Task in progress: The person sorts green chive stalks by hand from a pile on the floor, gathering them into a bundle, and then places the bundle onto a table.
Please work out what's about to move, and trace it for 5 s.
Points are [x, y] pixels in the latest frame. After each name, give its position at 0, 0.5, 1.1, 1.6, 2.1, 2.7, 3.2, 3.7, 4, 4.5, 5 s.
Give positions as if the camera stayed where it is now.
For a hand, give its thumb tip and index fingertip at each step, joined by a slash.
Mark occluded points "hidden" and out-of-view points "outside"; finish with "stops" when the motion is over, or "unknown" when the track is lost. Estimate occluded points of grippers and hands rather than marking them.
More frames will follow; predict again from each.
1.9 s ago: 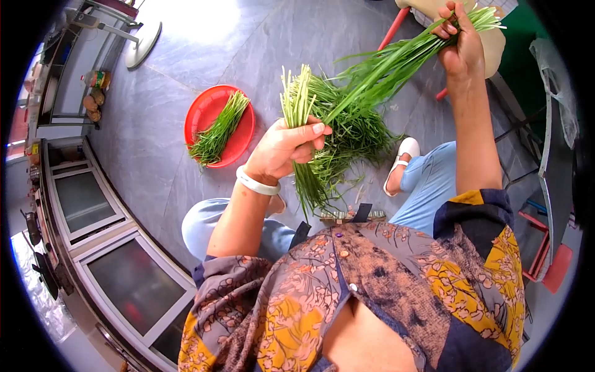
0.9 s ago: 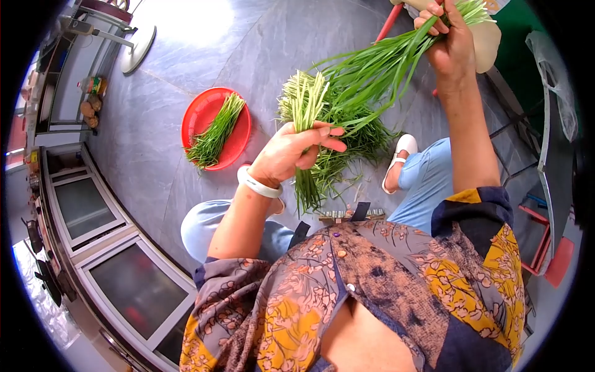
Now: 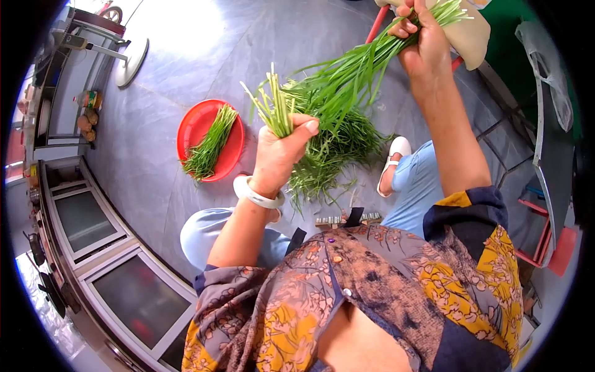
small bundle of green chives: [289, 138] [302, 142] [283, 149] [275, 150] [286, 142] [290, 149] [251, 149] [271, 140] [282, 141] [275, 135] [276, 134]
large bunch of long leafy chives: [381, 51] [373, 56] [373, 57] [374, 54] [320, 110] [325, 106] [355, 87] [341, 95] [329, 107] [327, 105] [336, 90]
left hand: [311, 126]/[314, 123] [320, 128]/[325, 127] [271, 112]/[282, 117] [282, 119]/[280, 123] [300, 125]/[306, 124] [288, 116]/[304, 121] [248, 122]/[253, 126] [279, 113]/[289, 109] [293, 115]/[301, 118] [290, 114]/[294, 116] [294, 121]/[298, 124]
right hand: outside/[411, 3] [394, 5]/[386, 10] [395, 6]/[379, 8] [357, 30]/[344, 42] [290, 115]/[296, 123] [292, 105]/[300, 115] [335, 48]/[335, 62] [310, 70]/[317, 82] [296, 90]/[306, 100] [302, 104]/[304, 107] [311, 84]/[315, 85]

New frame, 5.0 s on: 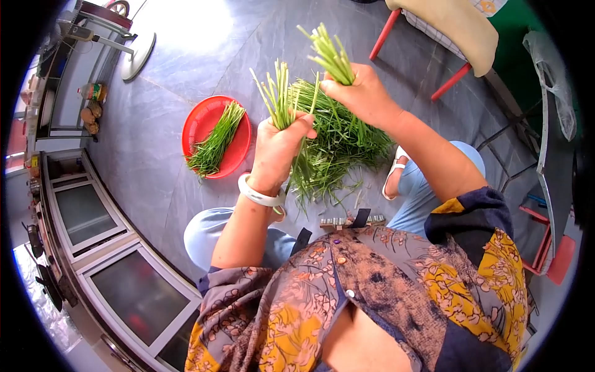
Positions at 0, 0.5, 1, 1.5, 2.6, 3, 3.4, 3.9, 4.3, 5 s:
small bundle of green chives: [290, 132] [276, 139] [292, 136] [288, 140] [283, 142] [282, 141] [297, 143] [295, 148] [299, 144] [311, 147]
large bunch of long leafy chives: [351, 91] [357, 104] [341, 104] [344, 107] [375, 75] [353, 101] [344, 99] [428, 44] [382, 79] [344, 97]
left hand: [308, 120]/[312, 123] [285, 118]/[290, 119] [307, 115]/[310, 117] [305, 121]/[310, 126] [299, 122]/[302, 125] [294, 114]/[299, 115] [311, 116]/[323, 120] [309, 127]/[318, 131] [309, 124]/[324, 120] [326, 132]/[337, 128]
right hand: [326, 84]/[329, 85] [329, 112]/[333, 110] [312, 104]/[313, 112] [317, 113]/[314, 115] [346, 72]/[351, 74] [328, 108]/[321, 108] [321, 86]/[314, 94] [468, 13]/[459, 10] [364, 46]/[361, 50] [312, 94]/[312, 102]

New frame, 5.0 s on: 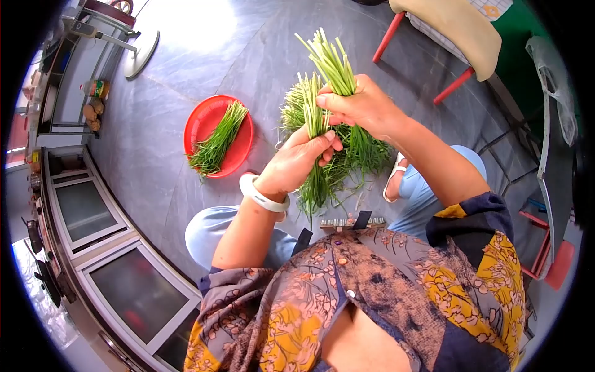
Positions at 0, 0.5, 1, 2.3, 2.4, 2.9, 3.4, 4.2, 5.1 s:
small bundle of green chives: [315, 149] [312, 148] [306, 148] [297, 134] [293, 135] [294, 142] [279, 145] [296, 144] [279, 145]
large bunch of long leafy chives: [350, 100] [353, 99] [351, 103] [351, 95] [351, 98] [376, 80] [364, 99] [351, 102] [374, 95]
left hand: [331, 134]/[341, 130] [313, 124]/[327, 115] [297, 114]/[319, 111] [322, 117]/[323, 112] [315, 114]/[317, 115] [314, 125]/[318, 127] [292, 123]/[300, 125] [314, 127]/[320, 129] [288, 118]/[298, 121]
right hand: [318, 96]/[318, 104] [325, 90]/[324, 97] [321, 102]/[320, 109] [321, 89]/[323, 96] [321, 99]/[321, 102] [348, 60]/[349, 62] [337, 106]/[336, 104] [323, 109]/[323, 112] [346, 104]/[353, 101]

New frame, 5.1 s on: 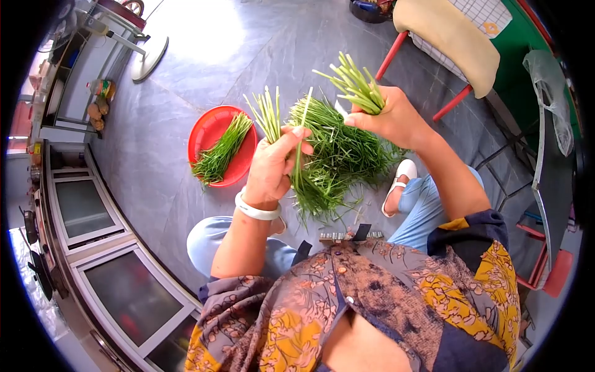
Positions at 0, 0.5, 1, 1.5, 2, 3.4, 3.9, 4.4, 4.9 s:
small bundle of green chives: [286, 155] [297, 158] [305, 164] [305, 166] [299, 163] [303, 168] [278, 172] [300, 149] [299, 149]
large bunch of long leafy chives: [377, 112] [351, 132] [381, 107] [407, 90] [417, 80] [390, 100] [395, 101] [356, 118] [353, 124]
left hand: [296, 130]/[305, 134] [310, 132]/[321, 133] [326, 147]/[335, 152] [324, 152]/[333, 158] [310, 138]/[318, 143] [311, 145]/[326, 149] [287, 153]/[296, 158] [325, 133]/[328, 128] [325, 134]/[323, 131]
right hand: [351, 119]/[358, 117] [324, 132]/[319, 136] [395, 48]/[384, 56] [436, 35]/[429, 41] [452, 37]/[442, 34] [375, 67]/[367, 71] [382, 69]/[377, 75] [329, 109]/[330, 116] [326, 122]/[324, 126]

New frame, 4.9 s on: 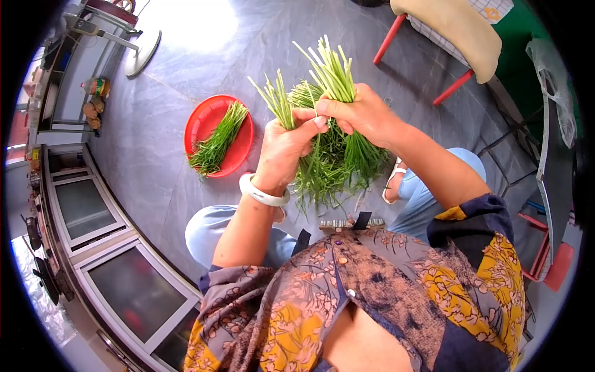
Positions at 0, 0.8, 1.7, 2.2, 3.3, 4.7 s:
small bundle of green chives: [293, 138] [283, 147] [292, 146] [292, 148] [292, 152] [281, 147]
large bunch of long leafy chives: [350, 110] [363, 91] [351, 113] [360, 104] [370, 94] [353, 111]
left hand: [320, 120]/[318, 118] [301, 124]/[305, 122] [313, 131]/[322, 133] [310, 130]/[323, 135] [309, 137]/[320, 141] [289, 116]/[301, 116]
right hand: [321, 108]/[318, 113] [343, 92]/[344, 93] [325, 118]/[320, 122] [332, 105]/[331, 107] [344, 92]/[344, 96] [326, 116]/[318, 115]

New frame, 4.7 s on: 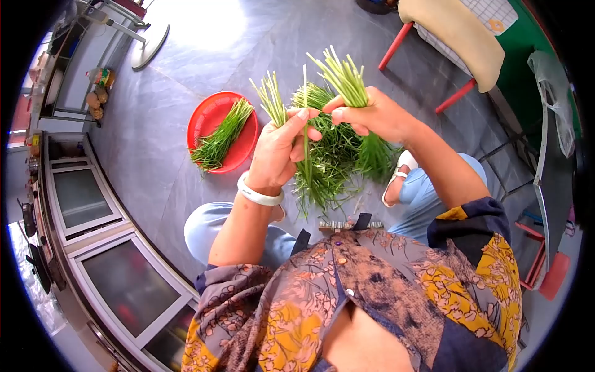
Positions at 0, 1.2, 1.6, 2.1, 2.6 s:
small bundle of green chives: [291, 141] [311, 150] [300, 148] [297, 155] [328, 134]
large bunch of long leafy chives: [363, 112] [407, 81] [411, 75] [463, 69] [557, 97]
left hand: [301, 112]/[312, 113] [327, 131]/[338, 138] [302, 114]/[312, 119] [321, 132]/[322, 135] [345, 118]/[343, 121]
right hand: [337, 115]/[328, 113] [442, 32]/[438, 34] [447, 33]/[440, 33] [523, 61]/[514, 52] unknown

